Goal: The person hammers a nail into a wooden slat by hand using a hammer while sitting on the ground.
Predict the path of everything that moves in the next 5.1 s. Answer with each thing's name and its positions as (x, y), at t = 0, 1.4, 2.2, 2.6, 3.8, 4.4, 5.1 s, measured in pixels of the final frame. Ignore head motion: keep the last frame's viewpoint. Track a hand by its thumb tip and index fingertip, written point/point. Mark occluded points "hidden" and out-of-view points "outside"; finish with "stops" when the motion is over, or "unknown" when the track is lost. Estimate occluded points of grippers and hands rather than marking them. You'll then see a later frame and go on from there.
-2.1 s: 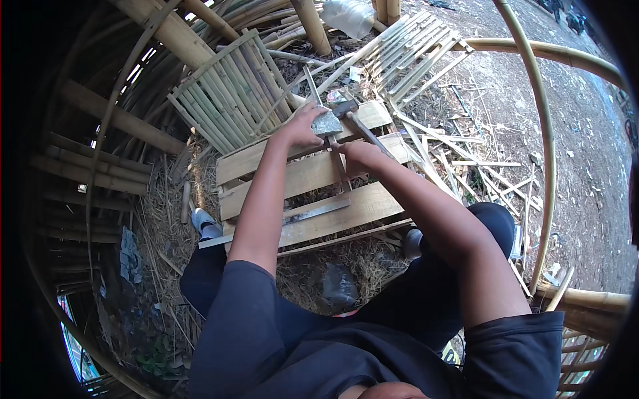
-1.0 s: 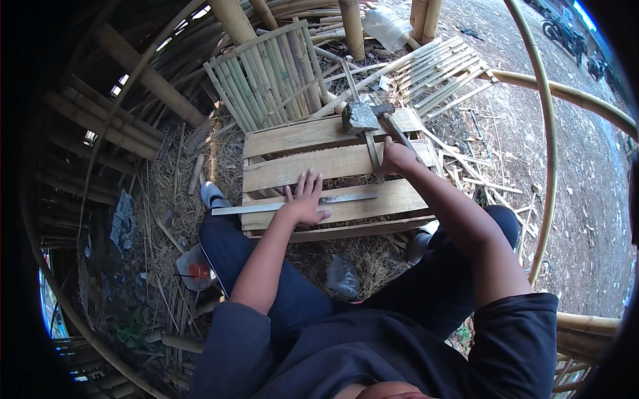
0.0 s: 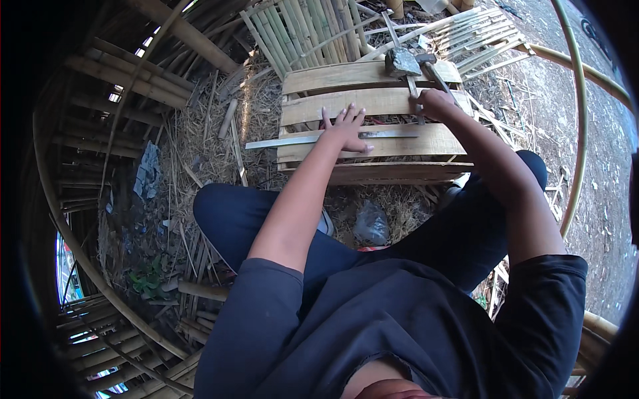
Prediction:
clear plastic bag of nails: (370, 222) (370, 222) (370, 222) (370, 222) (393, 156) (425, 169) (424, 184)
left hand: (370, 148)/(361, 111) (338, 159)/(331, 136) (343, 179)/(335, 151) (338, 192)/(328, 162) (356, 154)/(358, 136) (381, 141)/(386, 132) (389, 156)/(396, 149)
right hand: (419, 112)/(418, 106) (414, 111)/(412, 110) (394, 91)/(401, 88) (368, 200)/(383, 193) (406, 139)/(389, 121) (491, 189)/(494, 186) (476, 218)/(472, 213)

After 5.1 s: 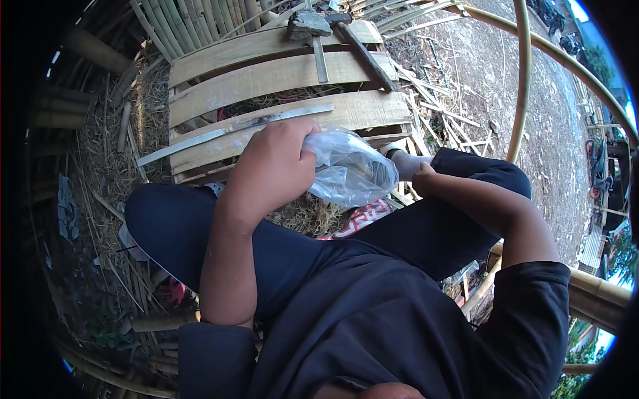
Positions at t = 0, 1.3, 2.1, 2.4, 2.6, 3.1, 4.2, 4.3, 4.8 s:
clear plastic bag of nails: (349, 168) (314, 111) (312, 129) (299, 121) (298, 118) (282, 123) (309, 183) (305, 182) (295, 175)
left hand: (303, 149)/(311, 138) (288, 114)/(289, 105) (300, 124)/(305, 116) (294, 120)/(293, 111) (288, 122)/(289, 111) (271, 128)/(274, 115) (268, 177)/(252, 164) (267, 178)/(253, 165) (277, 182)/(273, 170)
right hand: (411, 190)/(405, 184) (320, 125)/(324, 125) (315, 156)/(317, 145) (317, 130)/(320, 130) (313, 129)/(318, 124) (304, 135)/(309, 133) (319, 198)/(317, 197) (315, 197)/(315, 197) (304, 163)/(306, 158)

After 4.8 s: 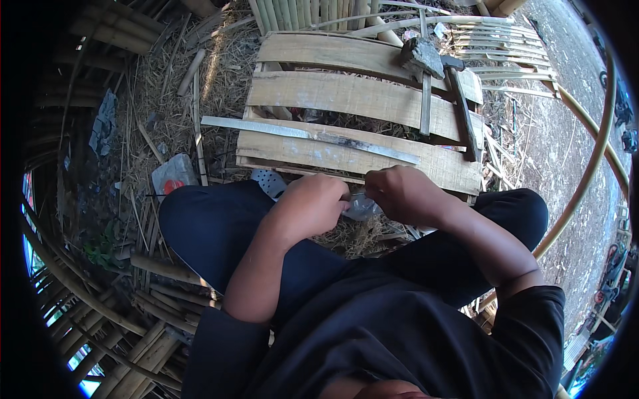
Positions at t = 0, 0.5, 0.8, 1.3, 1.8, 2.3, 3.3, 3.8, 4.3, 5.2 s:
pale bamboo slat with dark stain: (312, 135) (312, 135) (312, 135) (312, 135) (311, 136) (315, 132) (317, 113) (325, 116) stops
left hand: (343, 208)/(342, 193) (371, 186)/(370, 183) (367, 180)/(367, 172) (359, 170)/(359, 163) (356, 154)/(357, 150) (356, 140)/(356, 137) (356, 127)/(363, 125) (365, 132)/(368, 128) stops
right hand: (375, 199)/(377, 195) (385, 189)/(392, 186) (415, 122)/(427, 105) (420, 128)/(426, 140) (422, 141)/(417, 123) (422, 139)/(412, 122) (421, 141)/(413, 126) (420, 140)/(420, 117) (424, 138)/(418, 136) (426, 137)/(422, 135)

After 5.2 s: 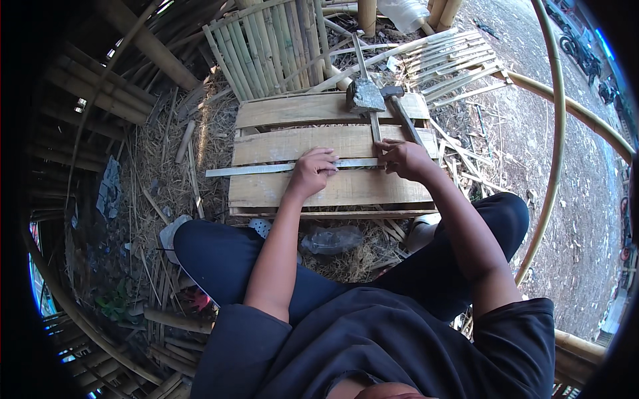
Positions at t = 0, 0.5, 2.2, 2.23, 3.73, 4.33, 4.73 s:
hammer with wooden handle: (404, 120) (404, 120) (404, 120) (404, 120) (405, 119) (416, 101) (406, 160)
left hand: (333, 171)/(334, 168) (329, 171)/(331, 168) (371, 163)/(369, 156) (371, 162)/(369, 155) (376, 165)/(370, 163) stops
right hand: (386, 163)/(381, 163) (383, 163)/(376, 161) (383, 167)/(378, 164) (383, 168)/(378, 164) (407, 144)/(420, 138) (423, 133)/(440, 142) (441, 172)/(448, 172)

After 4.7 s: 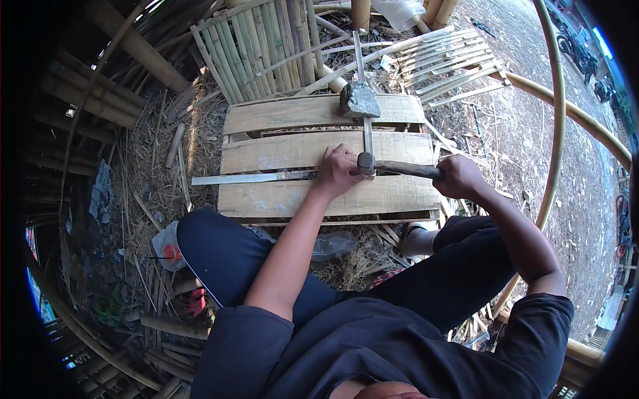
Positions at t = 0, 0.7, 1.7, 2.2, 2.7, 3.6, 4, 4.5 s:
right hand: (437, 179)/(445, 179) (436, 185)/(440, 183) (434, 188)/(437, 187) (434, 187)/(439, 189) (430, 188)/(436, 190) stops

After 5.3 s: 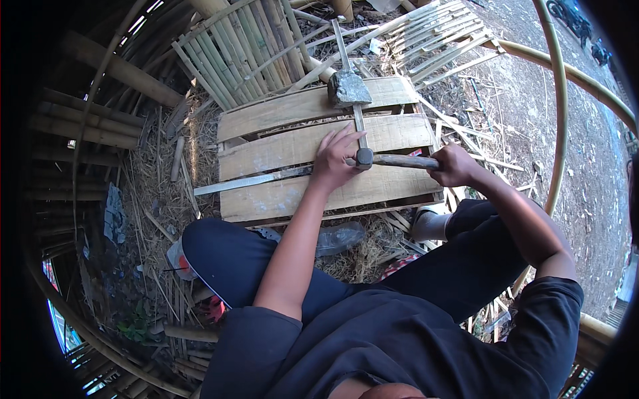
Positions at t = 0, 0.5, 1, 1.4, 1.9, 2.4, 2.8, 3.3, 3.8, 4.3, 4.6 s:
left hand: (366, 164)/(362, 157) (365, 164)/(364, 156) (365, 164)/(366, 149) (367, 163)/(365, 152) (367, 162)/(367, 136) (366, 165)/(367, 137) (367, 162)/(364, 134) (365, 164)/(365, 133) (366, 162)/(366, 134) (364, 160)/(361, 154) (367, 161)/(361, 137)

